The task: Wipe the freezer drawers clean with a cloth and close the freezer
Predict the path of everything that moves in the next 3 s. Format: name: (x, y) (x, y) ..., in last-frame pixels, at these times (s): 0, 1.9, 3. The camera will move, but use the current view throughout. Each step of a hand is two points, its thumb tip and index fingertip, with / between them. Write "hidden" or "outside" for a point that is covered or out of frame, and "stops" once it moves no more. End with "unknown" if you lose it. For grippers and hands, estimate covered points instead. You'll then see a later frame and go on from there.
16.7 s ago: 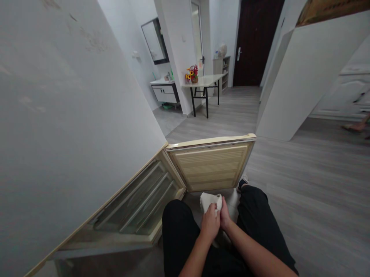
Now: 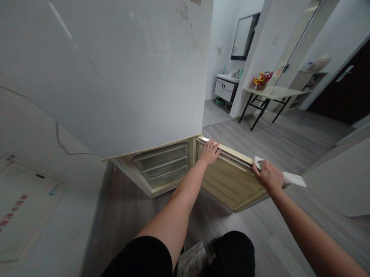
white cleaning cloth: (283, 176) (144, 204) (179, 275)
white freezer door with cream lining: (234, 178) (165, 182) (155, 182)
left hand: (220, 151)/(219, 143) (150, 224)/(140, 215) (106, 172)/(116, 169)
right hand: (253, 164)/(262, 167) (140, 194)/(150, 185) (185, 264)/(193, 239)

